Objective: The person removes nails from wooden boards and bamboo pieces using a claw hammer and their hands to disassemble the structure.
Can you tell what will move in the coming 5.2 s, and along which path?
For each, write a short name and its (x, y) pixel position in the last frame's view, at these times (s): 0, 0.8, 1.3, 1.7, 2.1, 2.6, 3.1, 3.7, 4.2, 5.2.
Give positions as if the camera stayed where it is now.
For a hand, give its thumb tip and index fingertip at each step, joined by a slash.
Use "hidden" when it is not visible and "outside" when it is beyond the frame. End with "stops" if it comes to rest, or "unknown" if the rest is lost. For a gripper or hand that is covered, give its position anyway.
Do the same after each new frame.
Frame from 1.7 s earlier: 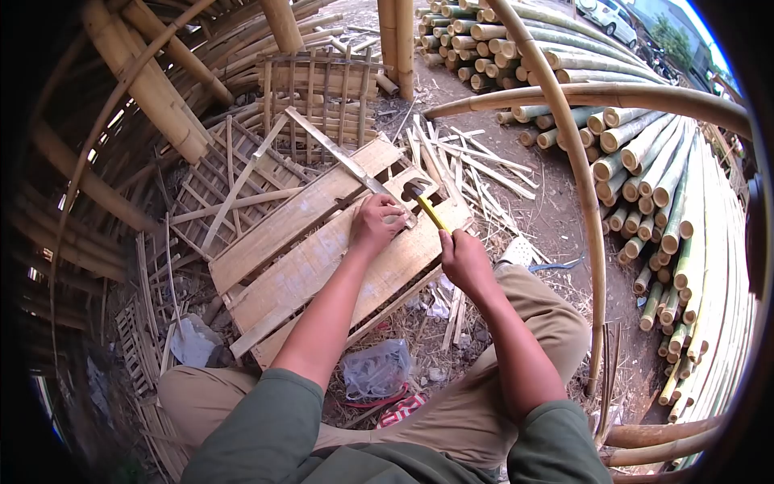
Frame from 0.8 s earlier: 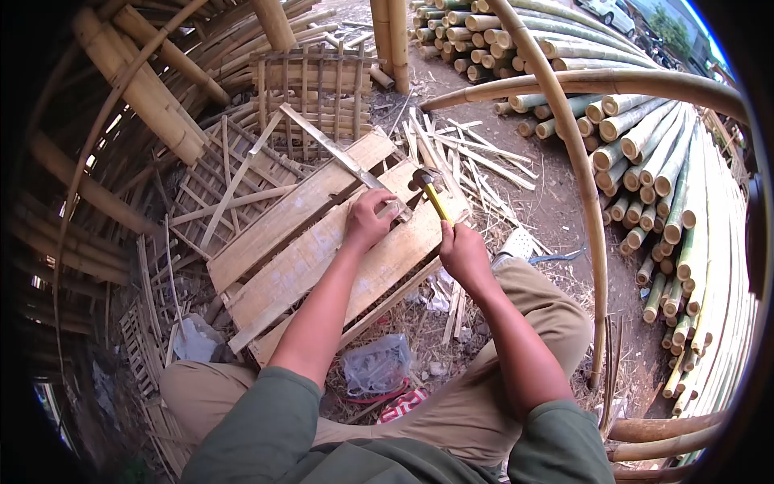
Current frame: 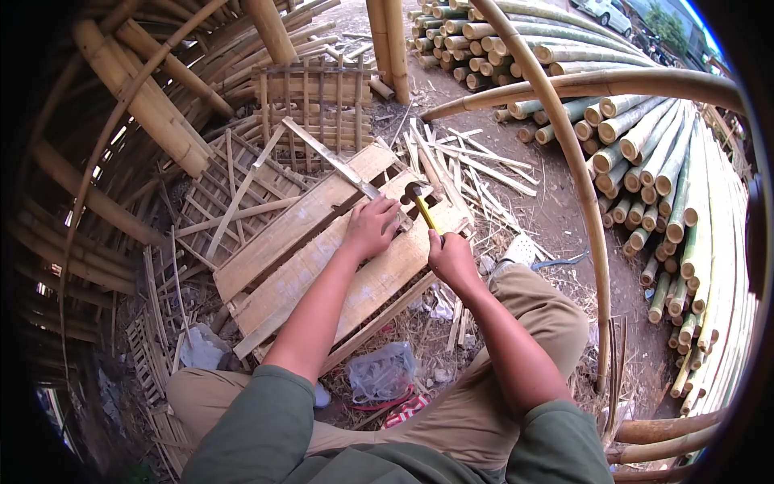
yellow-handled claw hammer: (424, 212) (434, 191) (421, 194) (421, 196) (414, 194) (412, 196) (404, 200) (404, 203) (400, 203) (439, 172)
flat bamboo strip: (294, 305) (287, 310) (282, 309) (278, 308) (273, 307) (273, 306) (273, 306) (273, 308) (276, 307) (280, 305)
left hand: (398, 225)/(398, 205) (397, 217)/(387, 189) (388, 212)/(389, 189) (385, 211)/(390, 191) (373, 203)/(375, 173) (374, 199)/(367, 176) stops
right hand: (429, 233)/(440, 251) (421, 207)/(430, 224) (409, 214)/(418, 226) (410, 215)/(419, 229) (409, 211)/(419, 224) (407, 214)/(416, 225) (410, 217)/(423, 231) (410, 221)/(425, 232) (408, 222)/(424, 233) (438, 191)/(449, 207)

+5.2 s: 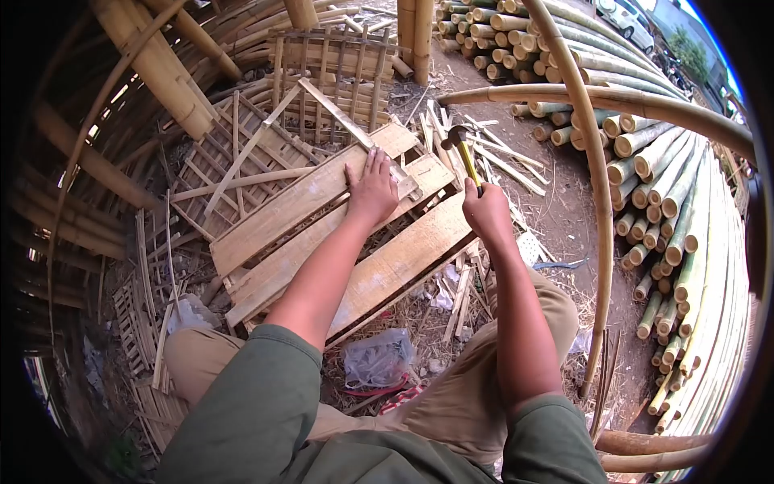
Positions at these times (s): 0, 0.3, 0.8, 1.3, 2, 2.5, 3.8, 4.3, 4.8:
yellow-handled claw hammer: (468, 162) (464, 167) (453, 156) (449, 157) (463, 127) (498, 124) (480, 132) (481, 133) (471, 144)
L-shaped bamboo strip frame: (354, 131) (355, 131) (352, 128) (347, 125) (353, 128) (361, 133) (379, 136) (382, 141) (393, 145)
flat bamboo strip: (281, 284) (282, 283) (281, 284) (280, 286) (280, 282) (277, 287) (280, 289) (281, 281) (297, 282)
left hand: (390, 178)/(384, 156) (390, 178)/(384, 157) (392, 180)/(385, 157) (392, 179)/(385, 157) (413, 204)/(405, 166) (414, 206)/(405, 172) (418, 228)/(415, 188) (415, 224)/(413, 190) (425, 230)/(427, 206)
right hand: (465, 182)/(472, 199) (447, 190)/(452, 205) (427, 169)/(434, 180) (429, 173)/(439, 181) (443, 150)/(461, 162) (474, 157)/(473, 164) (456, 155)/(464, 163) (456, 156)/(474, 169) (455, 168)/(464, 176)

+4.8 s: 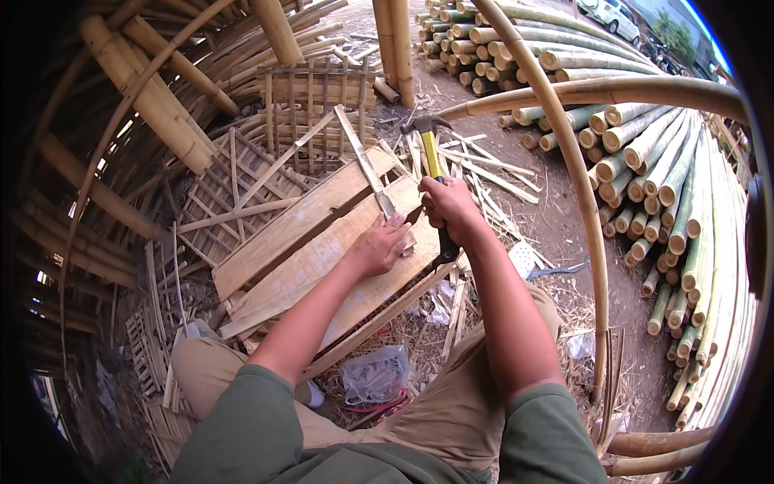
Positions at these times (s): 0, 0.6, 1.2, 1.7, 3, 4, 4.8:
yellow-handled claw hammer: (432, 160) (418, 199) (420, 220) (424, 223) (413, 203) (428, 202) (426, 206)
flat bamboo strip: (288, 301) (284, 303) (284, 304) (297, 297) (297, 297) (318, 284) (328, 291)
left hand: (405, 247)/(406, 224) (397, 238)/(399, 218) (401, 251)/(397, 224) (394, 248)/(400, 234) (396, 232)/(392, 232) (257, 332)/(253, 328) (268, 341)/(263, 339)
right hand: (418, 185)/(428, 191) (415, 224)/(417, 234) (417, 241)/(417, 251) (421, 247)/(421, 258) (402, 224)/(411, 233) (406, 233)/(426, 234) (403, 236)/(423, 235)

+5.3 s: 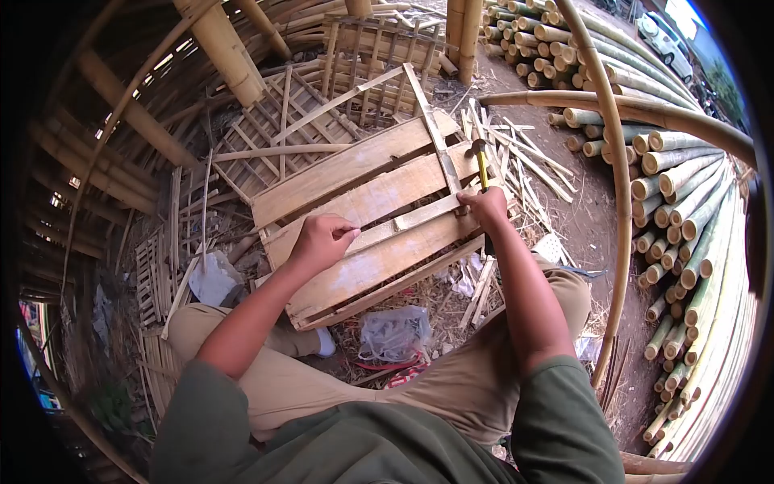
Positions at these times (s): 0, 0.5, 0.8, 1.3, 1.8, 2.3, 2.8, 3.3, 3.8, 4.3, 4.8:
yellow-handled claw hammer: (483, 172) (482, 174) (482, 173) (483, 171) (489, 176) (489, 174) (469, 178) (472, 177) (469, 176) (478, 171) (488, 193)
flat bamboo strip: (386, 230) (350, 246) stops
left hand: (356, 232)/(354, 230) (451, 183)/(453, 179) (449, 182)/(447, 171) (451, 187)/(454, 182) (458, 199)/(460, 189) (459, 197)/(462, 188) (458, 195)/(460, 186) (458, 195)/(461, 186) (459, 196)/(463, 186) (461, 197)/(465, 189) (460, 201)/(458, 178)
right hand: (458, 197)/(477, 206) (457, 199)/(475, 209) (456, 198)/(472, 209) (458, 197)/(472, 206) (462, 197)/(474, 205) (461, 199)/(473, 204) (451, 218)/(473, 210) (456, 214)/(474, 208) (460, 216)/(472, 206) (464, 206)/(479, 207) (493, 212)/(500, 225)

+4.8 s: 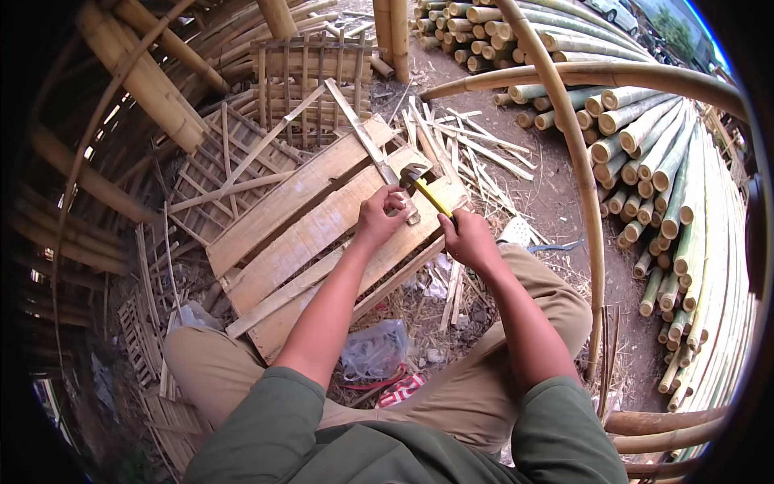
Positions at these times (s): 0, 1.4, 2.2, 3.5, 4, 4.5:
yellow-handled claw hammer: (432, 198) (433, 214) (434, 215) (442, 209) (434, 210) (431, 220)
left hand: (406, 211)/(400, 187) (409, 212)/(395, 177) (408, 212)/(403, 213) (405, 209)/(405, 204) (396, 203)/(401, 195) (381, 209)/(396, 185)
right hand: (440, 217)/(451, 228) (445, 237)/(458, 245) (446, 238)/(457, 246) (451, 232)/(463, 242) (446, 232)/(457, 242) (440, 242)/(451, 250)

